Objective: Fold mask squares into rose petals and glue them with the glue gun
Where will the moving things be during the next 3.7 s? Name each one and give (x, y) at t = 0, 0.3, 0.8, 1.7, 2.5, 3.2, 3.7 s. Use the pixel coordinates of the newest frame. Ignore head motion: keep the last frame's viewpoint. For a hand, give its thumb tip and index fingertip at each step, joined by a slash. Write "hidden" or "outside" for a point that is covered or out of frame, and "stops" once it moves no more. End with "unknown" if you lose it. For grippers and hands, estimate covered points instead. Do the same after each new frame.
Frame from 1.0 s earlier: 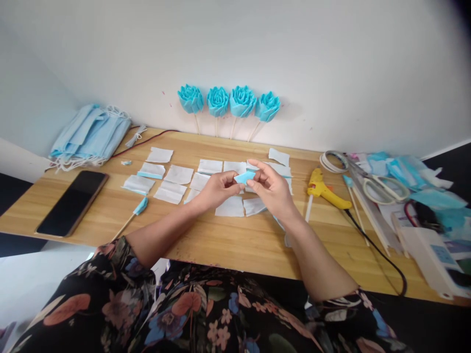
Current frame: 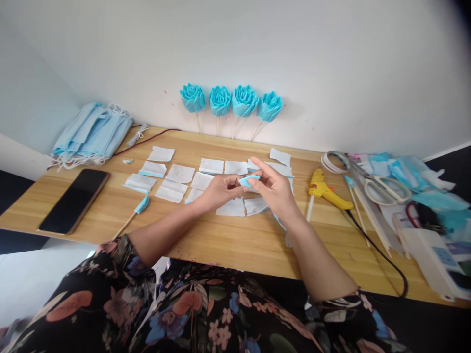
left hand: (250, 189)/(239, 193) (252, 188)/(243, 188) (247, 181)/(243, 185) (244, 177)/(237, 183) (245, 182)/(235, 187) (242, 170)/(239, 182) (245, 177)/(240, 179)
right hand: (250, 178)/(251, 156) (252, 177)/(251, 158) (255, 174)/(253, 158) (252, 175)/(250, 160) (253, 174)/(249, 160) (255, 175)/(256, 175) (246, 180)/(249, 182)

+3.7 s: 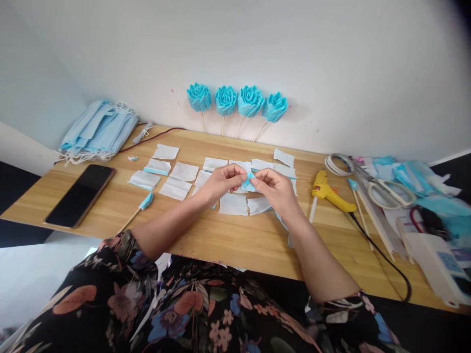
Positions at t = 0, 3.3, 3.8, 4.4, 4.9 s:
small folded blue mask petal: (249, 181) (201, 152) stops
blue and white mask square: (166, 152) (166, 152) (172, 151) (239, 172) (257, 170)

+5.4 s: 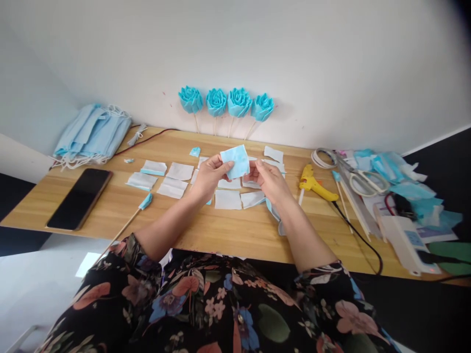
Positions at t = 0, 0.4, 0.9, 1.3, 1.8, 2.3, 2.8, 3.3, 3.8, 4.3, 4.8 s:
blue and white mask square: (235, 162) (234, 164) (249, 162) (251, 161) (250, 160) (252, 159) (256, 158) (258, 157) (260, 158) (253, 159) (246, 162)
left hand: (237, 162)/(233, 163) (235, 161)/(232, 164) (235, 157)/(232, 163) (249, 180)/(248, 181) (243, 174)/(237, 179) (238, 178)/(235, 179) (243, 175)/(240, 178) (144, 130)/(137, 140) (121, 155)/(121, 158) (159, 151)/(156, 133) (246, 161)/(241, 167)
right hand: (256, 160)/(244, 167) (244, 174)/(240, 165) (250, 167)/(249, 168) (250, 167)/(248, 168) (245, 171)/(245, 172) (249, 169)/(249, 170) (252, 165)/(253, 164) (254, 164)/(255, 166) (252, 166)/(255, 167) (253, 167)/(252, 166) (251, 167)/(246, 170)

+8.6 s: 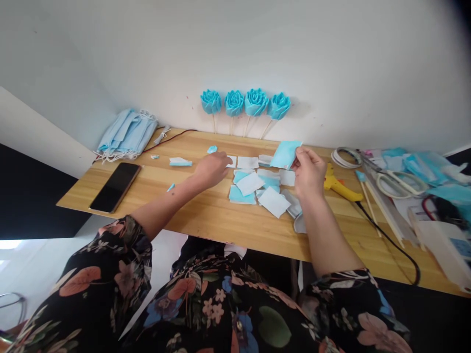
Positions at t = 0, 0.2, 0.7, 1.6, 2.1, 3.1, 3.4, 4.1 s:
blue and white mask square: (286, 155) (294, 152) (309, 146) (305, 148) (305, 148) (297, 148) (296, 150) (290, 151)
blue and white mask square: (230, 162) (231, 160) (252, 161) (251, 162) (250, 152) (239, 156) (211, 157) (223, 177)
blue and white mask square: (248, 163) (248, 163) (262, 176) (269, 186) stops
left hand: (225, 167)/(229, 166) (223, 163)/(224, 164) (249, 164)/(258, 159) (246, 156)/(243, 157) (243, 149)/(244, 151) (232, 156)/(241, 148) (204, 136)/(210, 133) (223, 169)/(225, 166)
right hand: (297, 146)/(296, 156) (307, 141)/(304, 153) (325, 140)/(322, 150) (320, 140)/(318, 151) (321, 140)/(318, 151) (311, 140)/(309, 150) (309, 142)/(308, 151) (302, 145)/(302, 153)

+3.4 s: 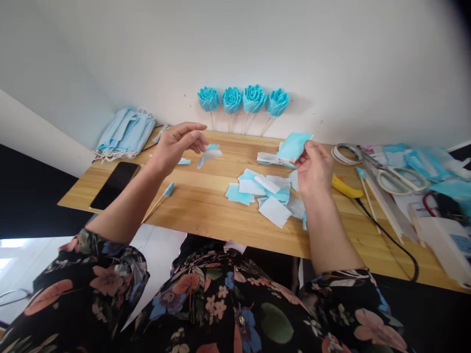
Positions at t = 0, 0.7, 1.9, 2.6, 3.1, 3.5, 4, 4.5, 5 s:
blue and white mask square: (294, 147) (288, 149) (304, 140) (274, 152) (274, 155) (268, 158) (262, 164) stops
blue and white mask square: (208, 156) (222, 175) (267, 152) (260, 155) (263, 158) (260, 163) hidden hidden hidden
left hand: (200, 134)/(207, 132) (222, 168)/(224, 164) (260, 159)/(258, 161) (253, 162)/(253, 167) (255, 167)/(257, 169) (252, 160)/(254, 160) (254, 162)/(258, 161) (248, 154)/(248, 158) (257, 163)/(257, 165)
right hand: (307, 139)/(306, 148) (300, 142)/(300, 151) (318, 136)/(314, 141) (303, 141)/(282, 152) (291, 146)/(277, 154) (274, 156)/(274, 161) (265, 164)/(264, 169) stops

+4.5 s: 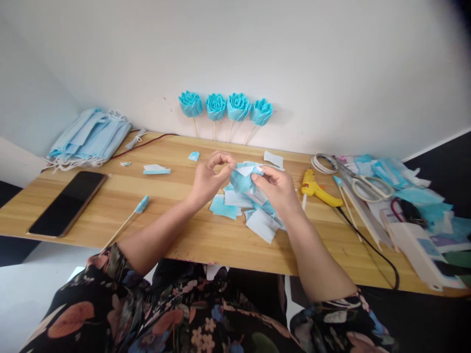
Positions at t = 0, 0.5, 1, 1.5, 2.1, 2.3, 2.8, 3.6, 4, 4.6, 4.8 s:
blue and white mask square: (244, 176) (247, 178) (242, 181) (236, 173) (241, 189) (248, 178) (261, 163) (259, 163) (254, 166) (253, 174) (251, 174)
white mask square with blue edge: (157, 170) (157, 170) (157, 170) (157, 170) (157, 170) (157, 170) (157, 170) (159, 171) (205, 165) (242, 182) (241, 182)
blue and white mask square: hidden hidden hidden (247, 181) (239, 187) (237, 189) (241, 221) stops
left hand: (233, 164)/(233, 168) (243, 173)/(242, 175) (235, 165)/(234, 171) (227, 151)/(224, 162) (241, 163)/(241, 173) (246, 174)/(243, 162) (244, 187)/(251, 183) (158, 175)/(156, 171) (207, 163)/(204, 164) (248, 175)/(233, 184) (244, 173)/(228, 185)
right hand: (251, 176)/(249, 181) (249, 177)/(249, 183) (247, 178)/(247, 183) (261, 164)/(249, 172) (249, 177)/(249, 181) (253, 173)/(251, 176) (284, 152)/(265, 156) (279, 156)/(266, 159) (264, 159)/(254, 163) (249, 174)/(250, 183) (254, 175)/(251, 180)

